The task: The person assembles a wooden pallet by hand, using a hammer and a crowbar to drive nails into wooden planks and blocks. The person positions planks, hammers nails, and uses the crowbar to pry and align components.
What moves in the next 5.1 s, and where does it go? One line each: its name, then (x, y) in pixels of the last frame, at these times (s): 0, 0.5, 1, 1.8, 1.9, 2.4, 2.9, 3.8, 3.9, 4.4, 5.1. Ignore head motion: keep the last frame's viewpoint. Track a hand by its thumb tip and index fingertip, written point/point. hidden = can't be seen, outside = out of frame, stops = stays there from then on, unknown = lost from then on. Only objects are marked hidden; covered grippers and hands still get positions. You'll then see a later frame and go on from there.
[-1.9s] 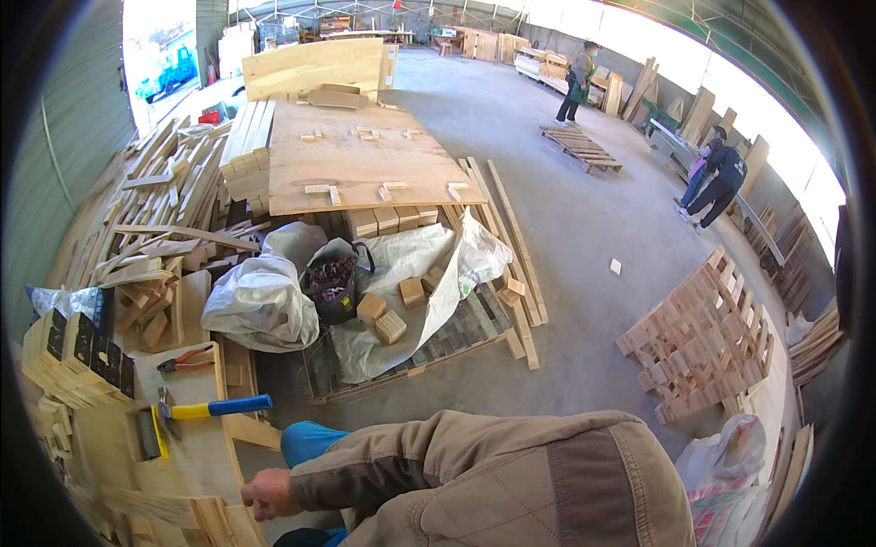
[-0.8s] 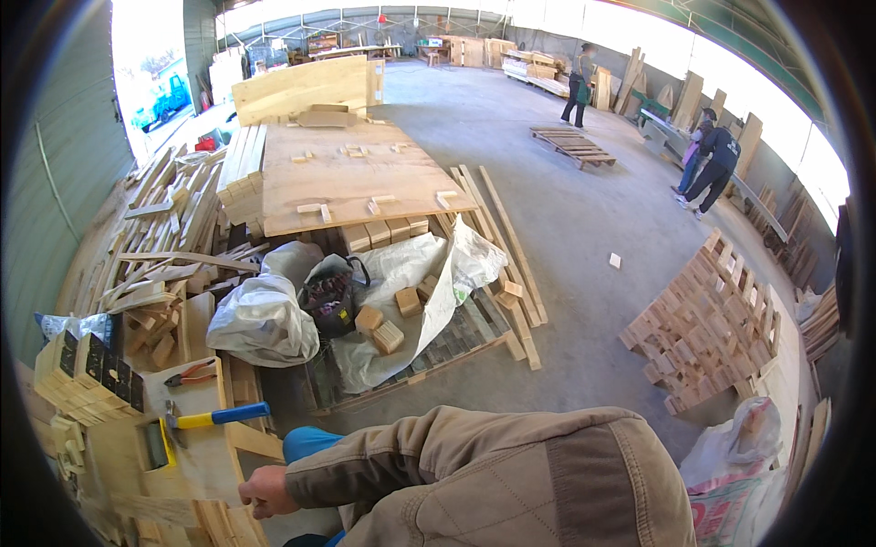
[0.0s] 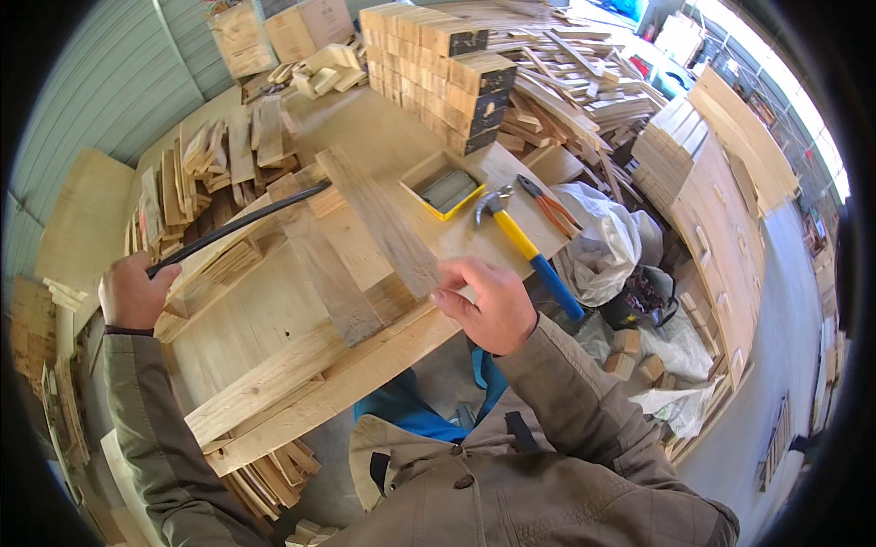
black steel crowbar: (239, 223) (271, 238) (265, 241) (250, 239) (255, 242) (253, 248) (247, 267) (254, 278) (254, 284) (284, 340) (293, 336)
light wooden plank: (379, 219) (355, 178) (348, 184) (378, 214) (383, 216) (388, 218) (381, 223) (384, 222) stops
left hand: (171, 267)/(147, 276) (228, 309)/(209, 320) (219, 309)/(201, 327) (194, 301)/(180, 313) (198, 299)/(180, 312) (181, 314)/(159, 328) (171, 336)/(150, 348) (176, 345)/(154, 361) (175, 352)/(153, 367) (177, 396)/(156, 403) (180, 394)/(159, 398)
right hand: (435, 305)/(445, 270) (383, 238)/(381, 190) (386, 245)/(381, 195) (414, 272)/(431, 236) (408, 273)/(427, 236) (404, 267)/(421, 232) (400, 267)/(418, 236) (407, 230)/(410, 237) stops

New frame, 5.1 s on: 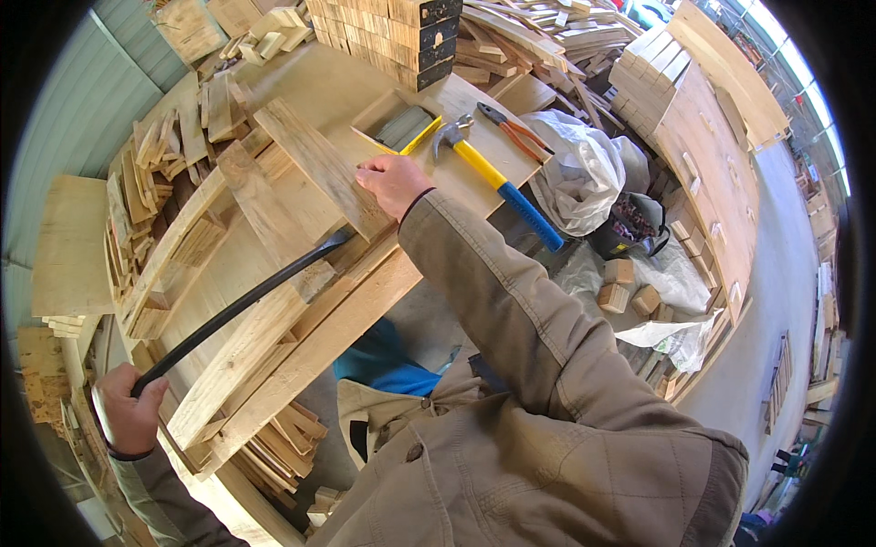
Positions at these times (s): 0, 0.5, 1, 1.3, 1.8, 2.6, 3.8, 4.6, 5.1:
black steel crowbar: (244, 302) (247, 303) (265, 296) (270, 301) (278, 310) (267, 315) (244, 339) (259, 326) (260, 325)
light wooden plank: (323, 167) (323, 155) (326, 149) (313, 146) (318, 138) (362, 124) (150, 385) (115, 446) (144, 437)
left hand: (158, 382)/(141, 391) (164, 383)/(149, 385) (193, 373)/(179, 371) (212, 379)/(192, 373) (233, 384)/(219, 395) (230, 375)/(217, 379) (171, 361)/(187, 353) (136, 413)/(142, 424) (160, 415)/(157, 415)
right hand: (354, 174)/(358, 178) (347, 184)/(355, 186) (328, 209)/(354, 189) (328, 214)/(356, 187) (348, 202)/(369, 159) (392, 190)/(369, 178) (266, 352)/(227, 324) (269, 328)/(251, 324) (271, 329)/(251, 323)

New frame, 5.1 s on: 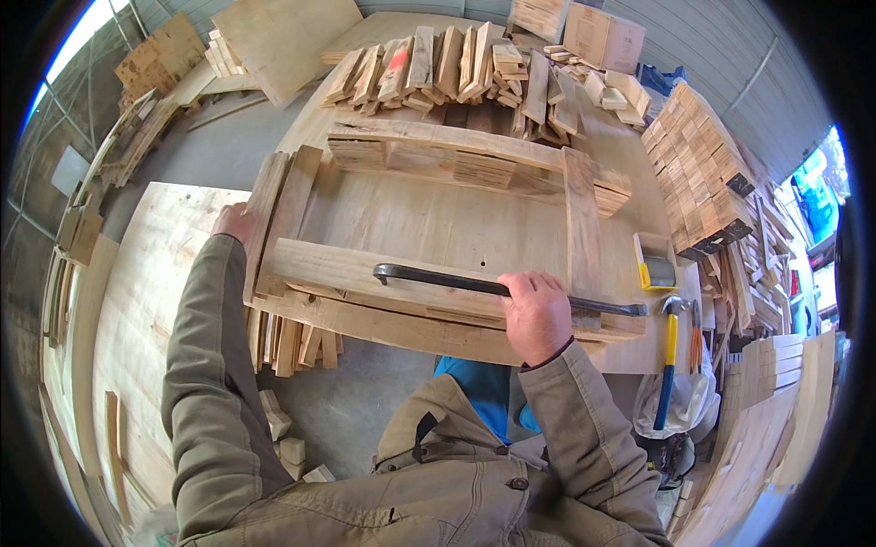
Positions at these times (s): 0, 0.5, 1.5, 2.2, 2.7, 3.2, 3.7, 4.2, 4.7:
black steel crowbar: (504, 290) (515, 292) (499, 272) (436, 277) (456, 295) (444, 293) (450, 304) (446, 302) (437, 300)
light wooden plank: (263, 222) (281, 224) stops
left hand: (252, 210)/(246, 205) (237, 194)/(234, 184) (350, 288)/(345, 279) (301, 313)/(286, 311) (327, 346)/(310, 345) (324, 336)/(305, 334) (334, 347)/(319, 345) (333, 345)/(316, 346) (326, 342)/(311, 342)
right hand: (503, 301)/(505, 283) (491, 294)/(495, 284) (520, 319)/(540, 299) (578, 363)/(588, 355) (564, 362)/(572, 355) (588, 327)/(602, 317) (599, 292)/(604, 295) stops

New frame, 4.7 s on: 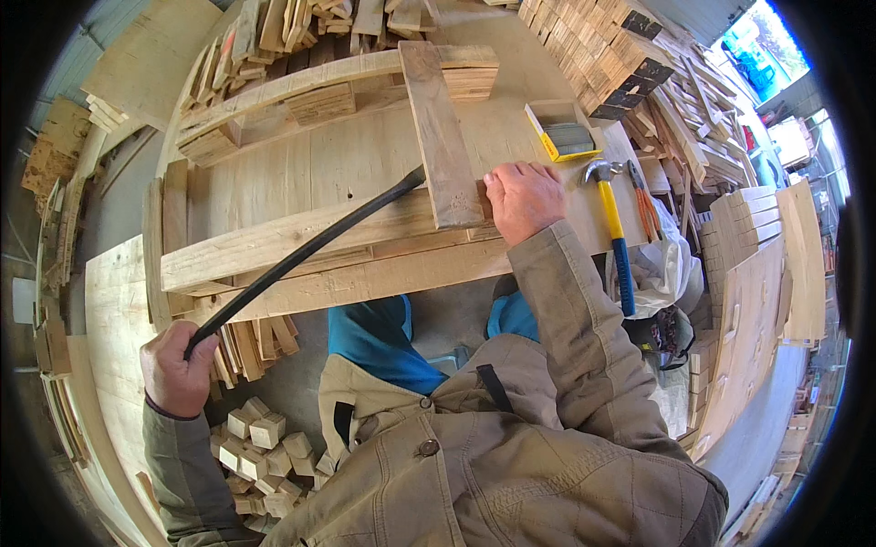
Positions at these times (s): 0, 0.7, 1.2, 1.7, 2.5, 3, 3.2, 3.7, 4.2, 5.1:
black steel crowbar: (301, 254) (313, 252) (309, 247) (301, 264) (310, 274) (341, 276) (345, 274) (318, 212) (382, 184) (405, 175)
wooden plank with dark stained end: (441, 133) (441, 133) (441, 133) (441, 133) (437, 123) (434, 107) (437, 111) (507, 120) (583, 177) (542, 189)
left hand: (211, 339)/(201, 344) (227, 333)/(218, 339) (220, 329)/(211, 333) (203, 342)/(193, 344) (217, 340)/(208, 344) (259, 344)/(255, 342) (263, 348)/(258, 346) (248, 329)/(243, 333) (287, 241)/(270, 241) (320, 188)/(313, 178)
right hand: (489, 179)/(499, 183) (491, 177)/(500, 181) (489, 178)/(499, 183) (483, 173)/(497, 159) (429, 190)/(465, 145) (433, 173)/(463, 139) (441, 170)/(471, 138) (531, 192)/(529, 162) (602, 264)/(594, 225) (572, 283)/(563, 238)

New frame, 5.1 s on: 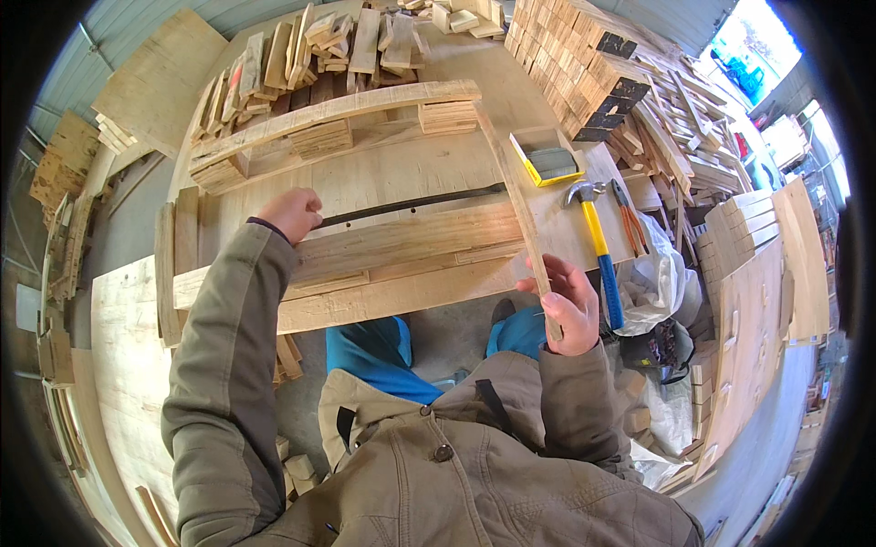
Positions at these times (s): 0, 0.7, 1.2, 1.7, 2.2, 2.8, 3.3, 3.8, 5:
black steel crowbar: (400, 205) (393, 224) stops
wooden plank with dark stained end: (520, 212) (301, 261) (136, 269) (180, 252) (171, 244) (171, 260) stops
left hand: (321, 217)/(315, 208) (342, 311)/(349, 277) (156, 290)/(157, 272) (163, 273)/(159, 263) (162, 289)/(154, 276) (175, 376)/(170, 370) (205, 376)/(201, 369) (212, 373)/(207, 365) (208, 359)/(203, 352)
right hand: (550, 297)/(543, 256) (379, 371)/(377, 309) (447, 341)/(451, 305) (490, 337)/(496, 307) (542, 181)/(540, 162) (458, 168)/(448, 156) (454, 166)/(455, 162) (474, 144)/(480, 145) (520, 309)/(520, 307)

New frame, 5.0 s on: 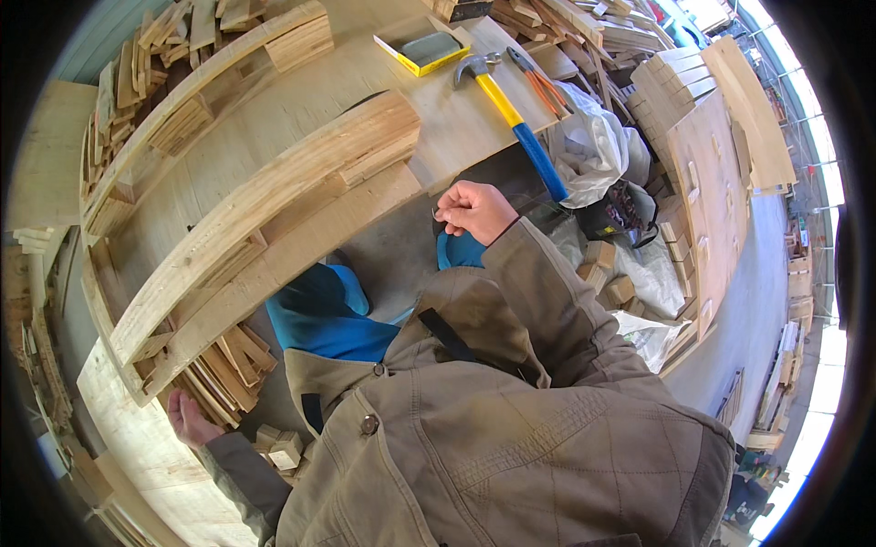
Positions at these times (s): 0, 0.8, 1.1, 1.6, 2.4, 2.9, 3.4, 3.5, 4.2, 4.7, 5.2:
black steel crowbar: (359, 101) (359, 101) (359, 101) (359, 101) (359, 101) (359, 101) (359, 101) (359, 101) (295, 171) (294, 177) (294, 149)
left hand: (178, 396)/(172, 391) (185, 363)/(165, 354) (186, 325)/(154, 307) (208, 285)/(181, 260) (224, 323)/(186, 303) (197, 303)/(170, 277) (186, 295)/(167, 268) (186, 299)/(168, 270) (191, 312)/(171, 280) (187, 316)/(171, 285) (184, 322)/(167, 287)
right hand: (444, 213)/(443, 210) (462, 216)/(454, 198) (468, 207)/(465, 190) (423, 220)/(417, 196) (394, 226)/(376, 199) (422, 183)/(423, 154) (421, 161)/(427, 135) (433, 150)/(438, 126) (396, 116)/(376, 89) (370, 128)/(365, 111) (374, 103)/(380, 90)

